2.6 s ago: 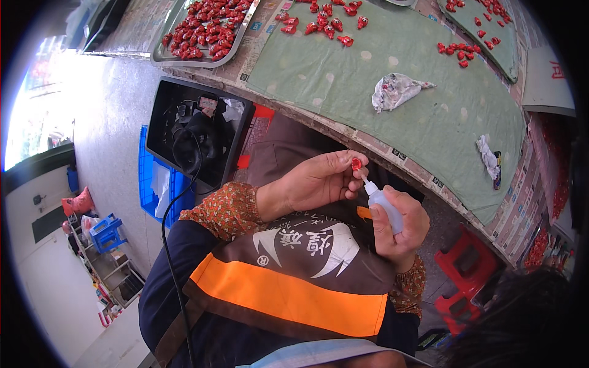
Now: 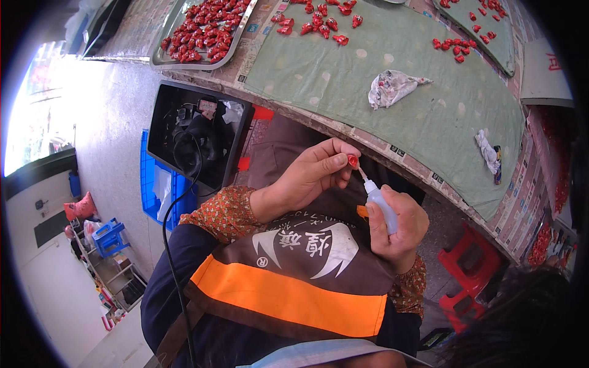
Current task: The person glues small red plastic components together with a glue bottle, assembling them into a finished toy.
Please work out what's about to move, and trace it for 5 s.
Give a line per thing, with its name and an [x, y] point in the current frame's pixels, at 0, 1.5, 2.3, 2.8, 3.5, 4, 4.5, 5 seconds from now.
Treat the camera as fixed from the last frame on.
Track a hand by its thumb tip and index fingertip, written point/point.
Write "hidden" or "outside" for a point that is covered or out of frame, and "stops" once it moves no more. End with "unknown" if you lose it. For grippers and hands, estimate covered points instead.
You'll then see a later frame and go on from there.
white plastic glue bottle: hidden [419, 185] [424, 125] stops
red plastic toy body: [352, 161] [350, 158] [346, 156] [346, 156] [356, 160] [357, 167] [357, 171] [357, 173]
small red plastic toy part: hidden hidden hidden hidden [367, 165] [359, 171] [358, 174] [363, 176]
left hand: [343, 155]/[353, 154] [342, 159]/[350, 151] [335, 147]/[347, 150] [334, 148]/[347, 150] [343, 151]/[355, 155] [347, 160]/[355, 161] [347, 166]/[348, 167] [347, 167]/[353, 166]

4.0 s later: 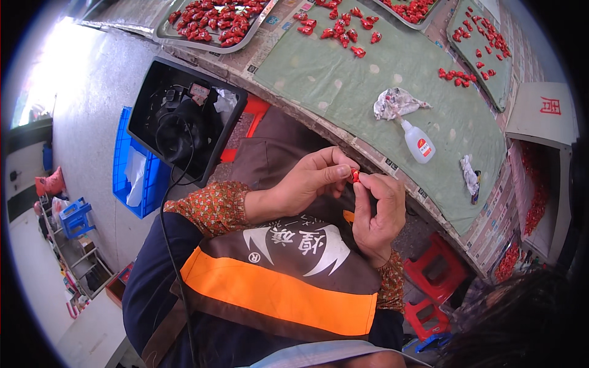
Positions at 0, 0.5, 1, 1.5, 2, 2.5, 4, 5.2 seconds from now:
red plastic toy body: [353, 174] [352, 178] [352, 179] [349, 184] [350, 185] [350, 184] [349, 182] [342, 184]
small red plastic toy part: [357, 178] [355, 180] [357, 182] [354, 186] [355, 186] [354, 186] hidden [349, 190]
left hand: [345, 166]/[351, 168] [344, 171]/[343, 172] [344, 173]/[348, 172] [342, 182]/[346, 178] [343, 183]/[346, 181] [342, 182]/[346, 180] [343, 181]/[345, 179] [339, 188]/[346, 177]
right hand: [359, 183]/[366, 173] [354, 184]/[360, 180] [357, 188]/[366, 179] [354, 189]/[361, 183] stops

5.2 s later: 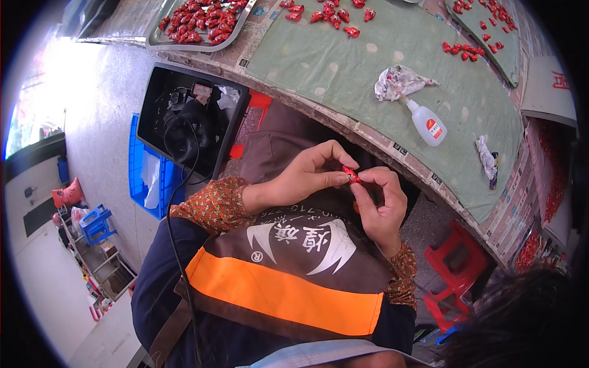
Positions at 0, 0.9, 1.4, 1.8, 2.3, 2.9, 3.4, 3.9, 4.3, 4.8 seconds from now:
white plastic glue bottle: [428, 124] [428, 124] [428, 124] [428, 124] [423, 122] [436, 139] [411, 177] [388, 210] [379, 209] [377, 208]
red plastic toy body: [349, 173] [357, 170] [203, 31] hidden hidden hidden hidden hidden hidden hidden
red plastic toy body: [294, 17] [294, 17] [294, 17] [294, 17] [294, 17] [321, 66] [348, 127] [348, 157] [348, 161] [349, 163]
left hand: [346, 177]/[353, 165] [354, 178]/[359, 162] [208, 32]/[205, 29] [202, 27]/[196, 20] [294, 20]/[291, 11] [311, 19]/[304, 9] [335, 115]/[344, 118] [338, 151]/[355, 153] [337, 155]/[354, 154] [339, 157]/[355, 156]
right hand: [355, 185]/[365, 176] [370, 174]/[376, 168] [385, 155]/[381, 150] [398, 164]/[396, 158] [422, 137]/[431, 109] [429, 140]/[439, 120] [395, 181]/[415, 154] [369, 208]/[395, 189] [363, 206]/[383, 192] [364, 205]/[382, 190]

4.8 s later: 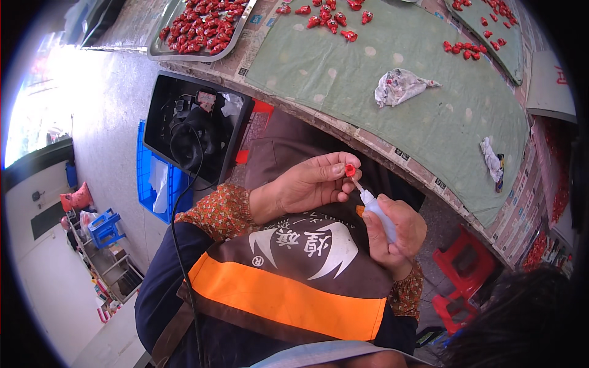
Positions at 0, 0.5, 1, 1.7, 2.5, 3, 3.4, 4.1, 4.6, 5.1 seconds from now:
white plastic glue bottle: [378, 215] [380, 214] [381, 213] [379, 213] [375, 216] [410, 192] [425, 130] [431, 123] stops
red plastic toy body: [350, 170] [351, 172] [350, 169] [347, 168] [344, 171] [345, 162] [346, 149] [340, 138] [326, 143] [318, 158]
small red plastic toy part: hidden hidden hidden hidden hidden hidden hidden hidden [451, 48] [322, 160]
left hand: [340, 164]/[356, 163] [340, 166]/[356, 167] [341, 164]/[353, 162] [342, 168]/[350, 160] [340, 174]/[345, 163] [336, 160]/[346, 156] [333, 142]/[347, 143] [326, 131]/[342, 131] [312, 138]/[330, 139] [304, 156]/[317, 151]
right hand: [365, 212]/[382, 198] [366, 209]/[383, 194] [367, 208]/[386, 193] [366, 208]/[384, 194] [363, 212]/[379, 197] [396, 190]/[417, 173] [419, 126]/[427, 114] [453, 52]/[452, 43] [457, 53]/[456, 47] [326, 165]/[325, 153]

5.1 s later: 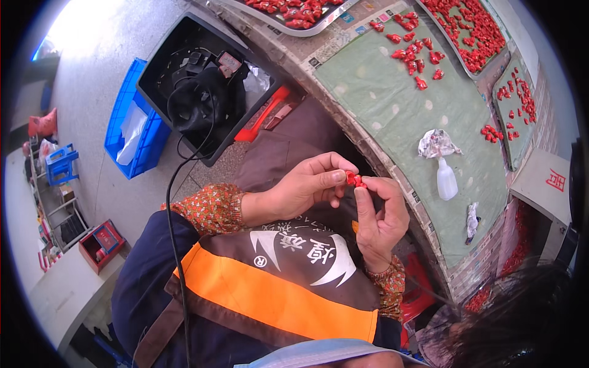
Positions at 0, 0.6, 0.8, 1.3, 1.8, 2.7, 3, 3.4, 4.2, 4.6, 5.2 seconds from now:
red plastic toy body: [352, 178] [348, 183] [347, 186] [351, 189] [348, 205] [346, 213] [346, 212] [346, 212] [347, 211] [348, 210] [362, 181]
small red plastic toy part: [360, 183] [351, 189] [350, 191] [355, 192] [353, 206] [349, 214] [349, 212] [349, 213] [350, 212] [351, 211] [366, 183]
left hand: [341, 171]/[352, 170] [341, 178]/[348, 178] [340, 181]/[345, 180] [344, 185]/[348, 183] [344, 205]/[346, 199] [341, 215]/[345, 208] [341, 215]/[346, 208] [341, 214]/[347, 208] [342, 213]/[345, 207] [342, 212]/[346, 207] [357, 180]/[360, 174]
right hand: [360, 188]/[367, 179] [350, 192]/[358, 187] [349, 194]/[355, 189] [352, 199]/[359, 193] [355, 209]/[361, 206] [349, 216]/[359, 216] [349, 215]/[359, 216] [349, 215]/[360, 215] [349, 215]/[360, 214] [350, 214]/[361, 213] [369, 187]/[371, 184]

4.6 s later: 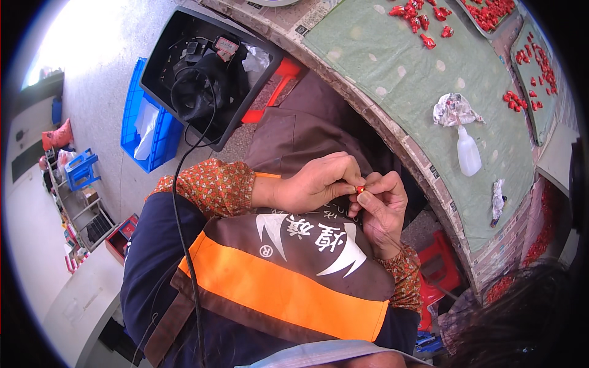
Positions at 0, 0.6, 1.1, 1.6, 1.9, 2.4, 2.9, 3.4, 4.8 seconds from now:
white plastic glue bottle: [468, 154] [468, 154] [468, 154] [468, 154] [468, 154] [463, 140] [466, 171] [443, 198] [401, 212]
red plastic toy body: [358, 189] [371, 155] hidden hidden hidden hidden hidden hidden hidden
small red plastic toy part: [362, 190] [375, 157] hidden hidden hidden hidden hidden hidden hidden
red plastic toy body: outside outside outside outside [378, 6] [397, 58] [410, 124] [392, 141] hidden
left hand: [352, 191]/[356, 185] [366, 155]/[368, 148] outside outside outside outside [407, 110]/[420, 121] [385, 128]/[396, 133] unknown
right hand: [361, 193]/[373, 192] [379, 162]/[382, 158] [411, 151]/[408, 142] [423, 179]/[423, 173] [466, 173]/[481, 169] [448, 148]/[475, 134] [464, 173]/[480, 160] [439, 197]/[457, 181] [388, 205]/[409, 194]

